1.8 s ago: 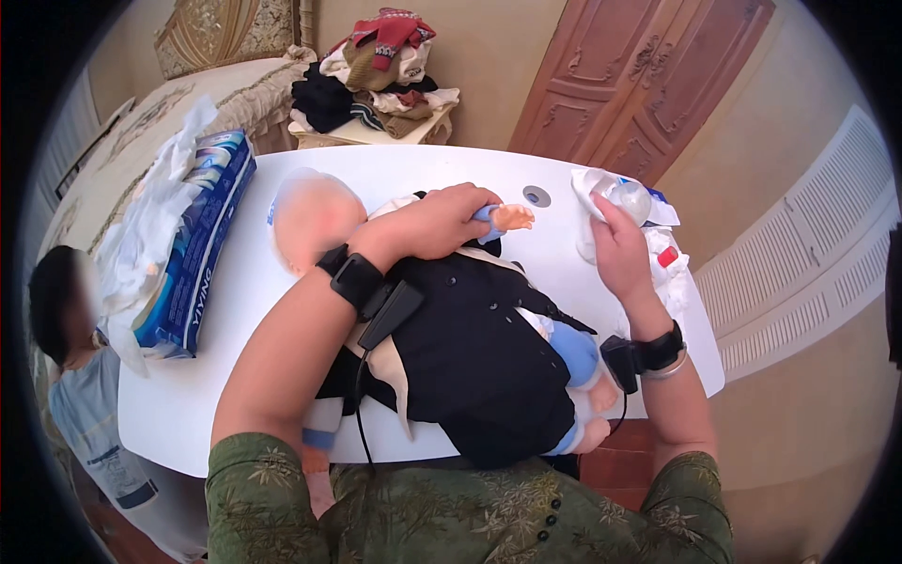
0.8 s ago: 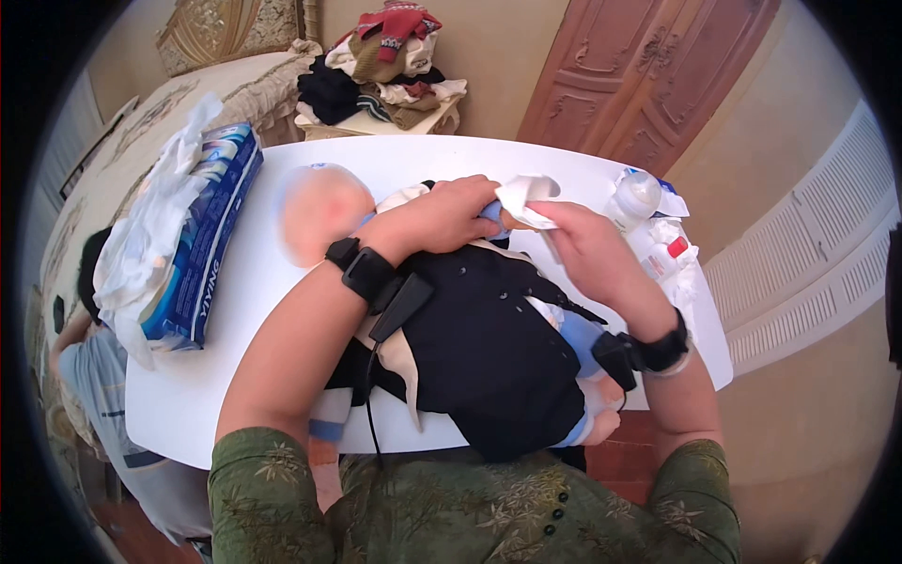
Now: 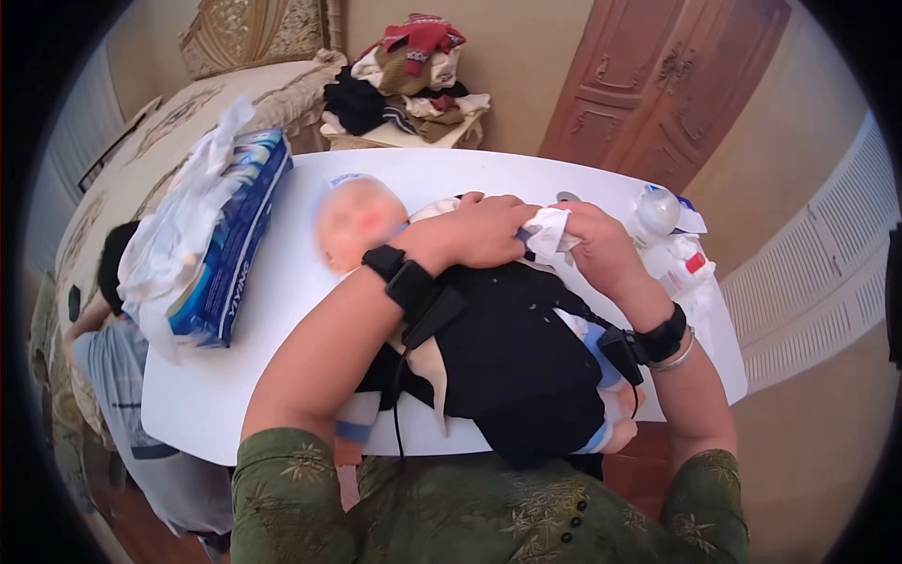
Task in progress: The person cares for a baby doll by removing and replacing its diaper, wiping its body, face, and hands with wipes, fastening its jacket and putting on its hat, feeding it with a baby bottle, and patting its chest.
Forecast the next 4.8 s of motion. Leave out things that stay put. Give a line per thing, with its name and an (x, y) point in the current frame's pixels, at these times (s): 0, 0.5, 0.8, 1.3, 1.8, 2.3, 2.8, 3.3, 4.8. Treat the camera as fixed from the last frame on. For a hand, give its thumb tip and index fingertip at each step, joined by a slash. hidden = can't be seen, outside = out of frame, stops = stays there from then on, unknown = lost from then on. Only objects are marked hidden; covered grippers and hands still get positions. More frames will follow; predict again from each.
white wipe: (550, 231) (563, 201) (566, 226) (568, 266) (579, 256) (576, 234) (563, 243) (573, 255) (656, 336)
left hand: (524, 252)/(540, 221) (524, 256)/(525, 220) (523, 260)/(523, 222) (522, 260)/(521, 216) (521, 259)/(517, 215) (525, 256)/(520, 218) (528, 248)/(523, 220) (524, 253)/(533, 214) (299, 244)/(319, 244)
right hand: (570, 235)/(544, 220) (569, 218)/(562, 212) (568, 226)/(568, 233) (566, 236)/(556, 245) (590, 217)/(569, 219) (581, 238)/(572, 228) (570, 254)/(573, 248) (589, 271)/(585, 259) (709, 267)/(718, 254)

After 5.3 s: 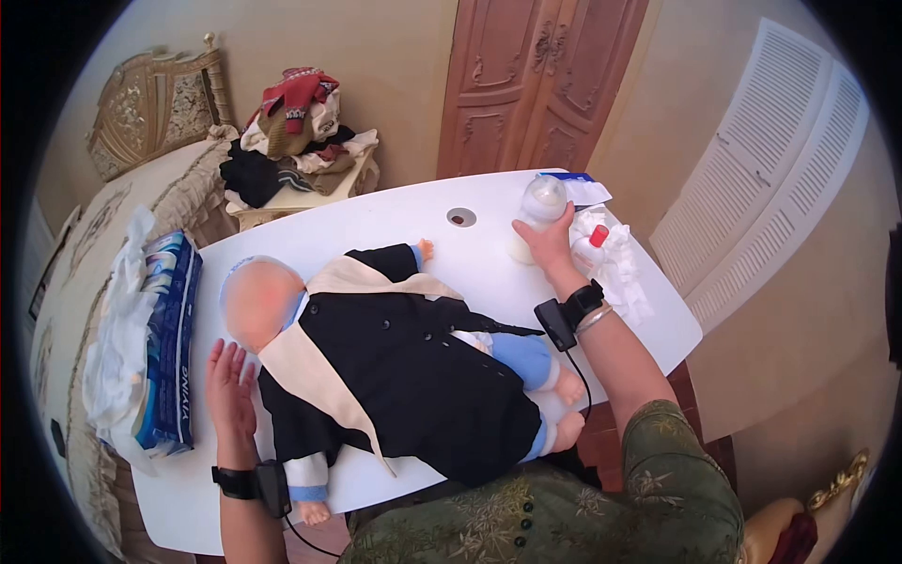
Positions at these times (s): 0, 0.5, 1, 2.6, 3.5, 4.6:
baby doll in black jacket: (395, 360) (395, 360) (386, 363) (372, 411) hidden hidden
left hand: (222, 350)/(223, 339) (252, 350)/(267, 351) (281, 375)/(288, 375) (223, 385)/(253, 338) unknown
right hand: (514, 223)/(566, 201) (507, 233)/(534, 212) (508, 250)/(533, 232) (418, 452)/(379, 365) (440, 402)/(406, 316) (490, 359)/(474, 314)

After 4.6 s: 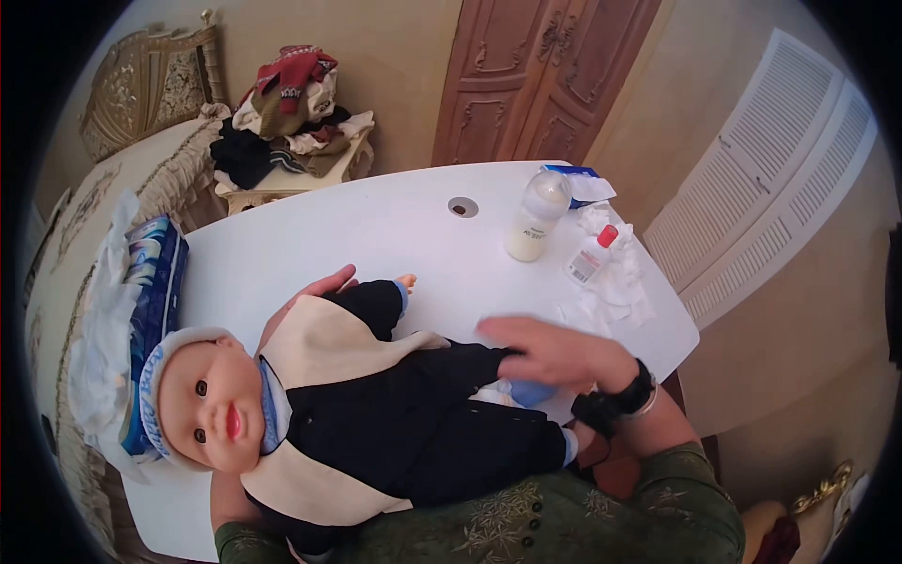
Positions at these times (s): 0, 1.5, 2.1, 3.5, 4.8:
baby bottle with milk: (536, 220) (423, 237) (343, 259) hidden (364, 276)
clear bottle cap: (548, 190) (432, 194) (341, 229) (403, 197) (491, 257)
right hand: (500, 364)/(483, 315) (411, 245)/(433, 176) (334, 283)/(351, 198) (406, 242)/(410, 150) (366, 314)/(369, 215)

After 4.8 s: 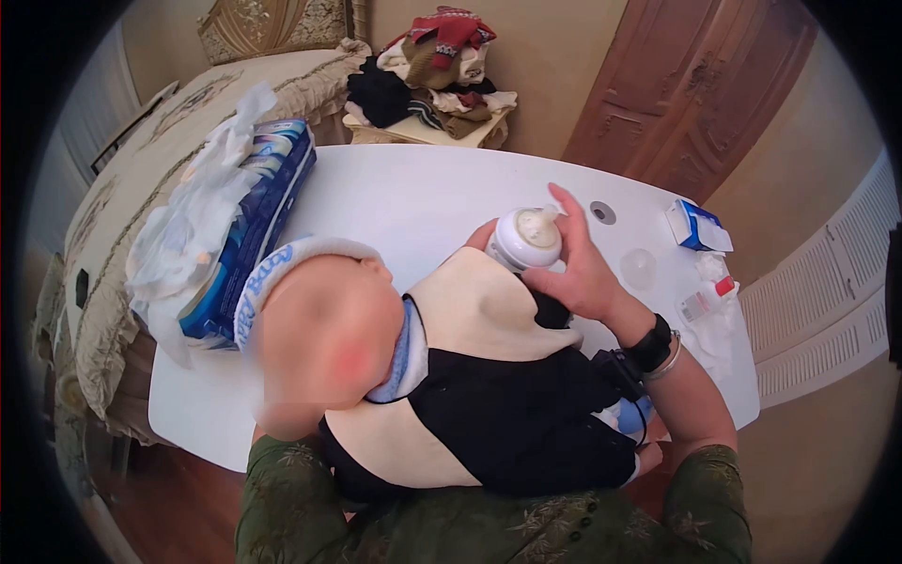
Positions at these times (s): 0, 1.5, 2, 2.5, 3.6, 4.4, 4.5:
baby doll in black jacket: (444, 388) (448, 399) (436, 393) (457, 392) (406, 426) (401, 430) (398, 431)
baby bottle with milk: (524, 244) (680, 286) (687, 279) (642, 297) (526, 425) (519, 421) (519, 421)
left hand: (336, 332)/(345, 298) (152, 407)/(160, 387) (158, 405)/(166, 386) (328, 305)/(337, 267) (438, 357)/(483, 290) (431, 366)/(474, 279) (435, 372)/(477, 283)
right hand: (522, 280)/(549, 189) (722, 295)/(720, 231) (733, 272)/(714, 213) (635, 320)/(668, 237) (513, 492)/(498, 371) (510, 488)/(494, 371) unknown

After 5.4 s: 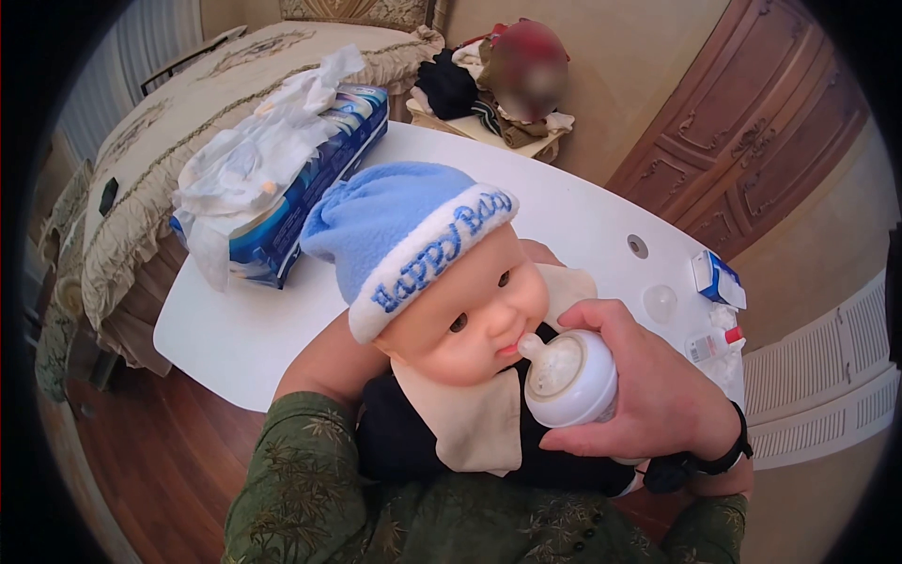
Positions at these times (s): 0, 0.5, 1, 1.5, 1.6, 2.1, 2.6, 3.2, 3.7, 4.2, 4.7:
baby bottle with milk: (572, 379) (577, 379) (579, 378) (581, 388) (584, 389) (592, 392) (589, 388) (587, 383) (594, 381) hidden hidden
left hand: (518, 336)/(544, 304) (531, 325)/(552, 274) (509, 320)/(542, 262) unknown
right hand: (552, 442)/(565, 323) (560, 441)/(574, 325) (563, 441)/(573, 332) (564, 451)/(575, 342) (568, 453)/(579, 343) (575, 454)/(588, 343) unknown

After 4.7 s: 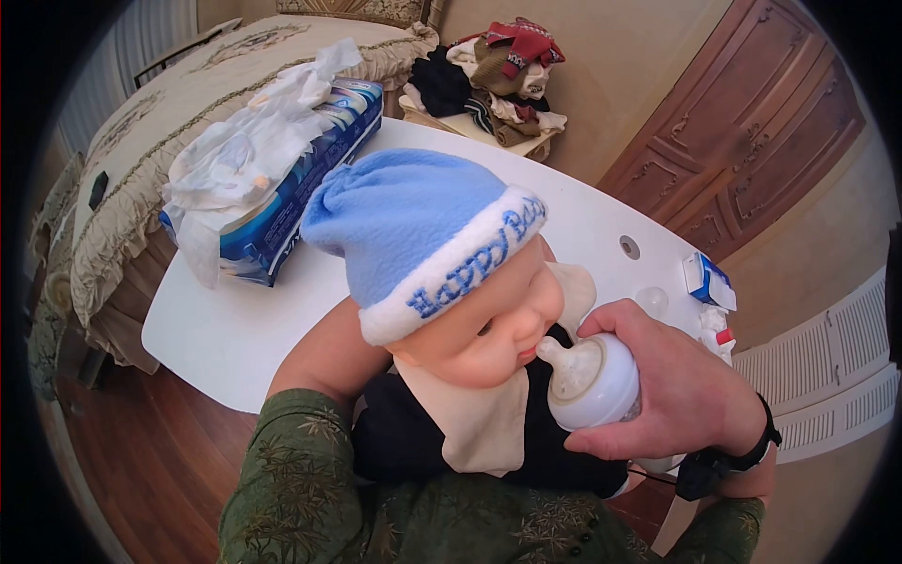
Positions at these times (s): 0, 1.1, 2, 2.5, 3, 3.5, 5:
baby doll in black jacket: hidden hidden (553, 381) (568, 379) (545, 372) (590, 385) (537, 363)
baby bottle with milk: hidden (584, 376) (654, 299) (631, 296) stops

